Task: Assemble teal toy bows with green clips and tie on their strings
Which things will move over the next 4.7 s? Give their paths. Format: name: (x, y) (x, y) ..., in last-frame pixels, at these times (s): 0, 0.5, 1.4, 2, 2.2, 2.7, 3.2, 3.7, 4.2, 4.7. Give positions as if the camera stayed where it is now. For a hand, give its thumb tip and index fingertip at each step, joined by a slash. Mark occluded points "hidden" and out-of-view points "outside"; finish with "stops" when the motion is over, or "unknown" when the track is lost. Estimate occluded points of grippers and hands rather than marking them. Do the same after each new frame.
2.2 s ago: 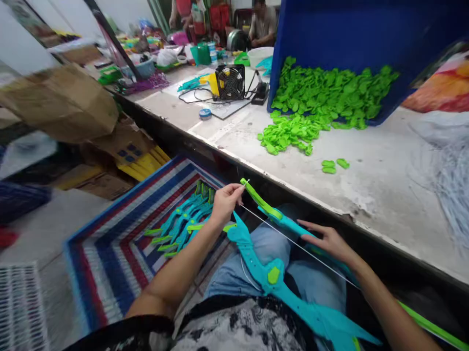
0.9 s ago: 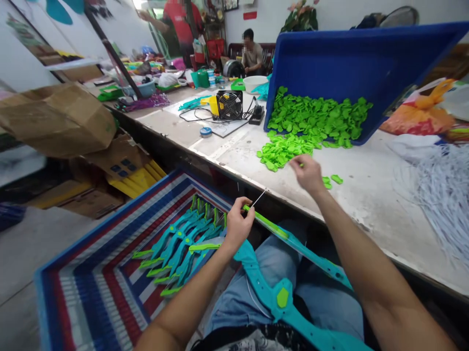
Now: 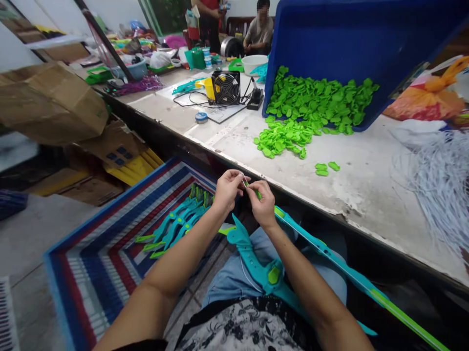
teal toy bow with green tips: (326, 252) (319, 250) (316, 253) stops
teal toy bow with green tips: (273, 277) (273, 277) (273, 277) (273, 277) (273, 277) (271, 281) (297, 305) (303, 312) (302, 313) (287, 314)
white bow string: (315, 250) (311, 249) (317, 261) (322, 267) (324, 277) (253, 215) stops
white bow string: (248, 280) (248, 280) (248, 280) (248, 280) (248, 280) (240, 295) (254, 310) (251, 304) (253, 302) (250, 299)
left hand: (245, 174)/(242, 176) (251, 181)/(248, 184) (251, 191)/(250, 195) (254, 196)/(256, 198) (244, 200)/(247, 197) (245, 263)/(245, 267) (235, 248)/(235, 251) (228, 212)/(231, 212) (230, 208)/(233, 209) (231, 208)/(232, 204)
right hand: (249, 189)/(246, 192) (250, 181)/(244, 178) (254, 190)/(252, 193) (257, 197)/(255, 199) (261, 192)/(260, 195) (212, 231)/(210, 221) (240, 233)/(238, 215) (245, 237)/(244, 220) (244, 236)/(244, 219) (241, 213)/(240, 201)

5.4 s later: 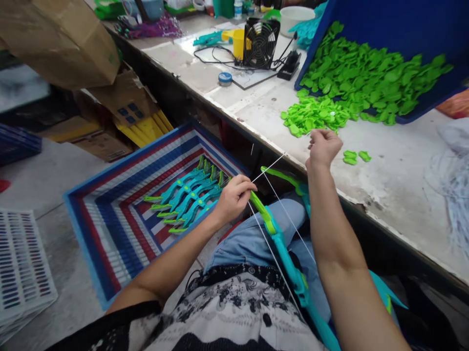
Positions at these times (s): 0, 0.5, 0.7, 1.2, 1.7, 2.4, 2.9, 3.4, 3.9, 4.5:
teal toy bow with green tips: (344, 244) (344, 244) (344, 244) (344, 244) (344, 244) (344, 244) (336, 242) (302, 241) (226, 207) (190, 190)
teal toy bow with green tips: (297, 278) (293, 269) (293, 268) (296, 269) (298, 279) (305, 287) (300, 276) (289, 250) (215, 215) (186, 194)
white bow string: (300, 237) (300, 237) (300, 237) (300, 237) (300, 237) (300, 237) (300, 237) (350, 246) (245, 178) (182, 178)
white bow string: (273, 253) (284, 259) (285, 259) (294, 265) (288, 267) (289, 279) (285, 292) (334, 246) (253, 193) (180, 188)
left hand: (253, 185)/(260, 186) (245, 162)/(244, 162) (250, 162)/(246, 165) (252, 163)/(252, 166) (259, 170)/(254, 172) (234, 181)/(240, 173) (288, 255)/(293, 255) (278, 232)/(291, 214) (207, 212)/(218, 199) (184, 203)/(182, 200)
right hand: (308, 130)/(309, 133) (249, 175)/(246, 176) (253, 167)/(250, 169) (254, 165)/(249, 162) (260, 168)/(257, 171) (278, 189)/(274, 187) (330, 240)/(327, 222) (308, 250)/(293, 234) (298, 181)/(297, 177) (230, 161)/(231, 151)

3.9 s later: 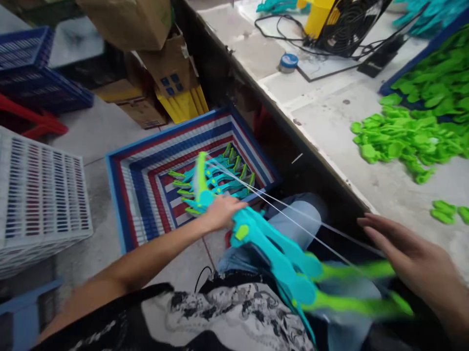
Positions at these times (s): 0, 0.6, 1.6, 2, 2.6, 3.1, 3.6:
teal toy bow with green tips: (255, 222) (212, 176) (212, 183) (212, 181) (216, 180) (218, 177) (213, 178)
teal toy bow with green tips: (243, 230) (209, 183) (218, 184) stops
white bow string: (300, 212) (208, 165) hidden hidden hidden hidden hidden
white bow string: (295, 221) (203, 178) hidden hidden hidden hidden hidden
left hand: (232, 218)/(246, 206) (204, 189)/(202, 185) (208, 187)/(206, 183) (208, 186)/(205, 180) (217, 188)/(214, 181) (219, 181)/(220, 173) (221, 187)/(224, 179)
right hand: (365, 231)/(360, 221) (260, 160)/(264, 149) stops

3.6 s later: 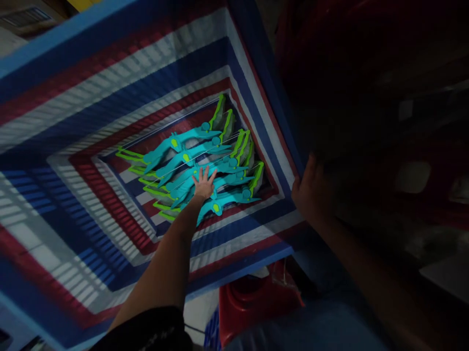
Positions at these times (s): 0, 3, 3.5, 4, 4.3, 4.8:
left hand: (211, 185)/(215, 171) outside unknown

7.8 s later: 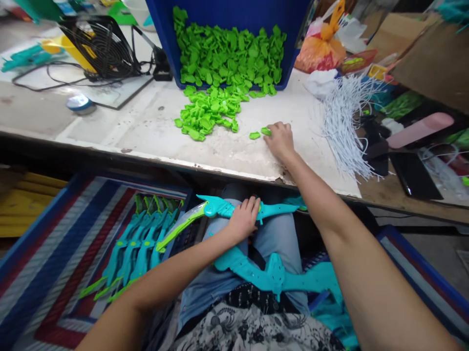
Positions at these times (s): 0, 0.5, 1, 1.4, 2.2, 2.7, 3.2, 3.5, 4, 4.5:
teal toy bow with green tips: (275, 275) (275, 275) (275, 275) (275, 275) (275, 275) (275, 275) (275, 275) (276, 275) (265, 264) (263, 268)
small green clip: (266, 132) (279, 166) (290, 167) (287, 179) (260, 223) (259, 222) (261, 217) stops
small green clip: (254, 136) (254, 136) (254, 136) (254, 136) (254, 136) (254, 136) (261, 137) (296, 165) (269, 263) (264, 270)
left hand: (257, 222)/(261, 202) (265, 218)/(257, 212) (265, 220)/(259, 216) (268, 212)/(262, 215) (264, 218)/(255, 214) (263, 216)/(258, 207) (282, 276)/(270, 257) (278, 277)/(273, 254) (267, 259)/(265, 255) (272, 260)/(268, 256)
right hand: (266, 134)/(266, 130) (288, 163)/(286, 163) (290, 170)/(291, 167) (287, 190)/(285, 184) (257, 222)/(264, 203) (265, 191)/(262, 190) (257, 143)/(256, 140) (296, 171)/(295, 169) (274, 272)/(265, 262) (266, 279)/(261, 269)

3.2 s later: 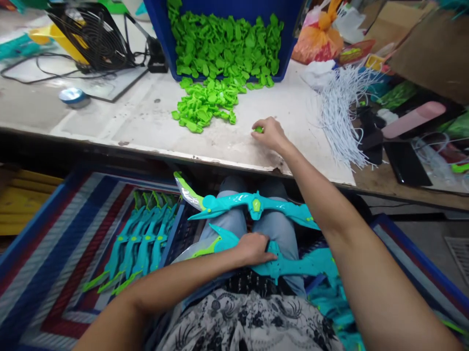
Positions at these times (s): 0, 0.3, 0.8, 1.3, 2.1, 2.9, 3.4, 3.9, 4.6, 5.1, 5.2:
teal toy bow with green tips: (273, 260) (273, 260) (263, 250) (261, 254) (262, 252) (258, 256) (259, 254) (258, 248) (246, 229) (250, 237) (248, 236)
small green clip: (259, 129) (293, 156) (267, 249) (262, 256) (263, 251) hidden hidden hidden hidden hidden hidden
small green clip: hidden hidden hidden hidden (233, 119) (269, 153) (257, 254) (257, 253) (245, 227) (249, 238) (247, 236)
pair of white strings: hidden hidden hidden hidden hidden hidden hidden hidden (345, 146) (363, 189) (366, 210)
left hand: (279, 261)/(267, 245) (276, 262)/(271, 242) (265, 246)/(263, 243) (270, 246)/(266, 243) (265, 284)/(266, 238) (263, 244)/(249, 249) (264, 240)/(254, 245) (262, 255)/(257, 247) (242, 242)/(261, 239) (264, 263)/(274, 256) (286, 273)/(292, 267)
right hand: (254, 135)/(253, 131) (292, 161)/(292, 159) (272, 256)/(263, 247) (264, 264)/(259, 255) (236, 124)/(232, 111) (271, 155)/(269, 153) (265, 266)/(258, 258) (256, 260)/(261, 237) (339, 166)/(336, 160) (365, 212)/(364, 210) (370, 248)/(369, 245)

